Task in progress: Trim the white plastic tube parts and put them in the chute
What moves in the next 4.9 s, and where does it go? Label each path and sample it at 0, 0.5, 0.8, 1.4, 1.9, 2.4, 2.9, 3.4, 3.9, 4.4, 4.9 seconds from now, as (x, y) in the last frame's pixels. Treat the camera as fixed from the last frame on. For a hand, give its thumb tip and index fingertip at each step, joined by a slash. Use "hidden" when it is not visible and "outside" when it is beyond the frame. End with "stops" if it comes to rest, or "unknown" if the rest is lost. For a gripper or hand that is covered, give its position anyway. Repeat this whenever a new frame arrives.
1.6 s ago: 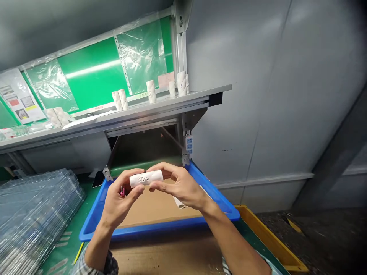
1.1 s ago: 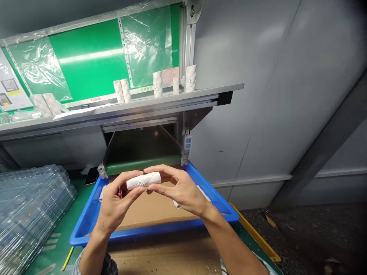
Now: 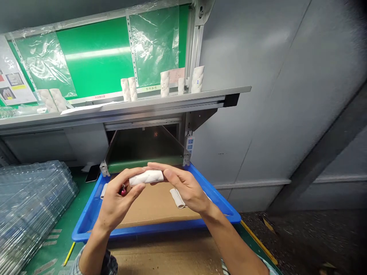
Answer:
pink utility knife: (123, 189) (123, 190) (120, 189) (121, 190) (121, 190) (121, 190) (121, 190) (122, 190) (122, 190) (126, 188) (138, 186)
left hand: (145, 182)/(145, 171) (143, 181)/(143, 170) (141, 179)/(141, 174) (143, 182)/(142, 174) (142, 182)/(141, 175) (143, 181)/(141, 175) (143, 181)/(141, 176) (144, 182)/(142, 176) (143, 182)/(143, 177) (141, 179)/(139, 171) (147, 188)/(141, 178)
right hand: (162, 171)/(147, 165) (158, 177)/(147, 165) (156, 182)/(146, 165) (157, 180)/(148, 172) (157, 181)/(147, 172) (157, 182)/(146, 169) (159, 181)/(146, 169) (157, 184)/(147, 174) (158, 182)/(145, 173) (152, 183)/(147, 173) (156, 184)/(150, 178)

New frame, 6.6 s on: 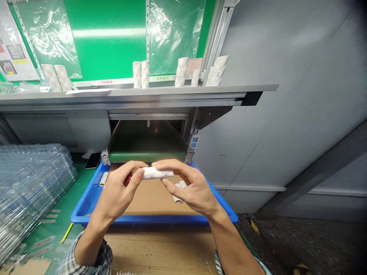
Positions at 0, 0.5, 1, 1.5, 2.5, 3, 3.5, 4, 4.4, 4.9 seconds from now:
white plastic tube: (157, 173) (156, 171) (154, 173) (154, 184) (155, 186) (154, 183) (156, 182) (156, 181) (151, 179) (154, 175)
pink utility knife: (128, 180) (127, 180) (138, 174) (143, 183) (147, 189) (145, 184) (147, 183) (146, 184) (139, 186) (138, 201)
left hand: (143, 169)/(148, 169) (146, 174)/(147, 167) (140, 170)/(140, 177) (158, 189)/(142, 187) (157, 190)/(141, 196) (158, 189)/(139, 194) (156, 186)/(141, 193) (158, 186)/(148, 186) (152, 185)/(151, 167) (151, 183)/(151, 181)
right hand: (162, 179)/(155, 168) (163, 177)/(159, 155) (154, 177)/(152, 168) (160, 189)/(143, 175) (160, 191)/(145, 178) (156, 189)/(148, 175) (154, 184)/(153, 175) (153, 183)/(155, 173) (154, 184)/(153, 169) (154, 181)/(155, 168)

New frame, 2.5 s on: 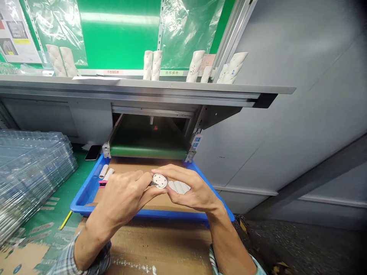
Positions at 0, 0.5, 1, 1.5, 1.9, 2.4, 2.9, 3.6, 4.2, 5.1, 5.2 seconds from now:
white plastic tube: (160, 181) (159, 179) (162, 177) (162, 176) (158, 174) (161, 171) (161, 172) (162, 171) (161, 171) (164, 167) (164, 167)
pink utility knife: (152, 183) (150, 179) (152, 178) (152, 179) (145, 180) (143, 195) (138, 169) (156, 171) hidden hidden hidden
left hand: (163, 186)/(144, 190) (164, 185)/(143, 189) (163, 181)/(145, 188) (165, 181)/(152, 181) (158, 180)/(159, 162) (158, 178)/(158, 176) (148, 168)/(148, 165) (152, 175)/(159, 160) (150, 174)/(159, 163) (153, 178)/(156, 164) (152, 177)/(156, 164)
right hand: (164, 186)/(151, 173) (162, 185)/(154, 170) (160, 179)/(159, 170) (159, 179)/(162, 169) (159, 180)/(160, 164) (160, 177)/(162, 163) (159, 175)/(161, 164) (161, 172)/(164, 162) (160, 172)/(161, 162) (168, 166)/(163, 168) (169, 166)/(163, 168)

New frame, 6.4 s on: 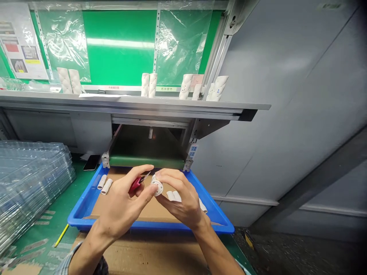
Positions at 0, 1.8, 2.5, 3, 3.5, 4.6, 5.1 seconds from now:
white plastic tube: (151, 133) (151, 133) (151, 133) (142, 139) (154, 180) stops
pink utility knife: (136, 183) hidden (128, 173) (118, 162) (132, 181) stops

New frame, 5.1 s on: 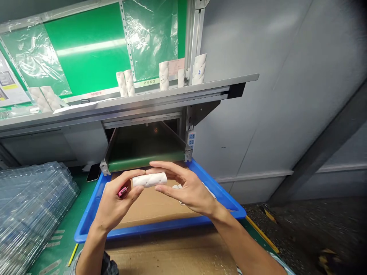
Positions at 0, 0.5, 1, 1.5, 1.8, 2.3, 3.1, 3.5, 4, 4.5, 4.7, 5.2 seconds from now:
white plastic tube: (150, 180) (149, 183) (153, 187) (154, 191) (154, 192) (154, 189) (156, 185) stops
pink utility knife: (123, 191) (130, 188) (136, 191) (139, 193) (141, 195) (138, 193) (143, 190) (143, 192) (140, 186) (145, 186) hidden hidden
left hand: (142, 184)/(144, 175) (145, 187)/(135, 177) (151, 194)/(135, 197) (152, 197)/(138, 199) (151, 197)/(136, 202) (152, 194)/(136, 201) (151, 192)/(139, 200) (151, 192)/(146, 188) (139, 188)/(143, 168) (141, 191)/(148, 173) (140, 191)/(148, 174) (136, 191)/(145, 174)
right hand: (154, 188)/(149, 164) (149, 187)/(146, 178) (157, 192)/(142, 182) (158, 194)/(140, 185) (157, 194)/(140, 185) (153, 195)/(143, 183) (152, 189)/(149, 179) (152, 189)/(150, 179) (153, 187)/(149, 177) stops

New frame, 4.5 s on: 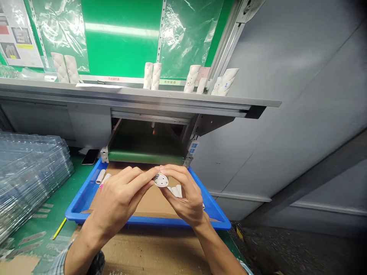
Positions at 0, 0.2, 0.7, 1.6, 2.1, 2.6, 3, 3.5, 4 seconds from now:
white plastic tube: (161, 180) (160, 180) (160, 179) (159, 179) (156, 189) (162, 177) (158, 179) stops
pink utility knife: (155, 179) hidden hidden hidden (137, 197) (127, 179) (145, 179) (144, 181) (146, 186)
left hand: (150, 183)/(161, 167) (149, 183)/(161, 168) (145, 181)/(158, 167) (146, 182)/(157, 169) (159, 195)/(166, 187) (145, 175)/(138, 167) (159, 184)/(143, 187) (160, 185)/(141, 189) (158, 184)/(139, 196)
right hand: (161, 182)/(160, 172) (160, 182)/(159, 172) (160, 181)/(160, 171) (160, 181)/(159, 172) (159, 191)/(166, 164) (161, 182)/(159, 164) (155, 182)/(155, 170) stops

